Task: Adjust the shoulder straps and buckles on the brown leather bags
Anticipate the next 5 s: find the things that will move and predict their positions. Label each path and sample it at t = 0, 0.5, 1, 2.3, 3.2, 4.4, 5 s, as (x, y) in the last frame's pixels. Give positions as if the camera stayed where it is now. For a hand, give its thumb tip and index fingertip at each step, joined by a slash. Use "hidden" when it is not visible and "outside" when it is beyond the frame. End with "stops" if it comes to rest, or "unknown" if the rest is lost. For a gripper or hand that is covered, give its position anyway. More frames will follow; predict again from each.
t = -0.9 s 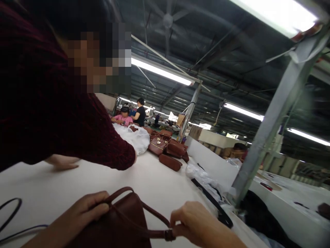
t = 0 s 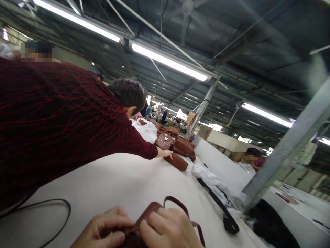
brown leather bag with shoulder strap: (147, 224) (142, 240) (154, 247) outside (147, 237) (157, 220) (156, 236)
right hand: (144, 222)/(149, 236) (140, 237)/outside outside (147, 239)/(142, 234) (160, 233)/(155, 229) (197, 194)/(196, 197) (211, 179)/(221, 189)

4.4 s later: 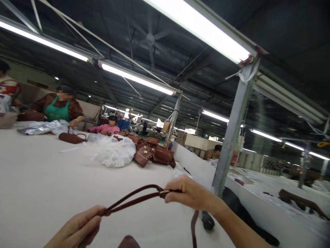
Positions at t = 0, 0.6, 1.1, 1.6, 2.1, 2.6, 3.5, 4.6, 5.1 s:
brown leather bag with shoulder strap: (128, 242) outside (129, 246) outside outside (125, 243) (129, 236) (130, 241) (131, 242)
left hand: (103, 213)/(106, 223) (118, 220)/(109, 244) (103, 236)/(104, 244) (121, 224)/(125, 224) (133, 200)/(137, 205) (133, 194)/(130, 196) (141, 192)/(133, 203) (129, 206)/(129, 216) (135, 195)/(139, 190)
right hand: (162, 201)/(165, 204) (172, 183)/(180, 189) (171, 188)/(172, 189) (173, 181)/(169, 178) (163, 182)/(158, 176) (151, 181)/(149, 174) (141, 200)/(135, 194) (144, 201)/(143, 193) (135, 199)/(145, 179)

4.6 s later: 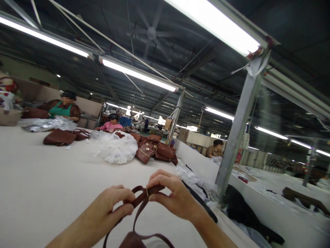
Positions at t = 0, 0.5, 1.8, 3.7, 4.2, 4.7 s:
brown leather bag with shoulder strap: (133, 241) (134, 242) outside (136, 203) outside (126, 188)
left hand: (132, 205)/(131, 215) (138, 194)/(141, 188) (129, 205)/(137, 180) unknown
right hand: (146, 200)/(146, 193) (137, 198)/(148, 177) (134, 191)/(137, 186) (172, 161)/(173, 162) (178, 157)/(178, 159) (160, 148)/(156, 146)

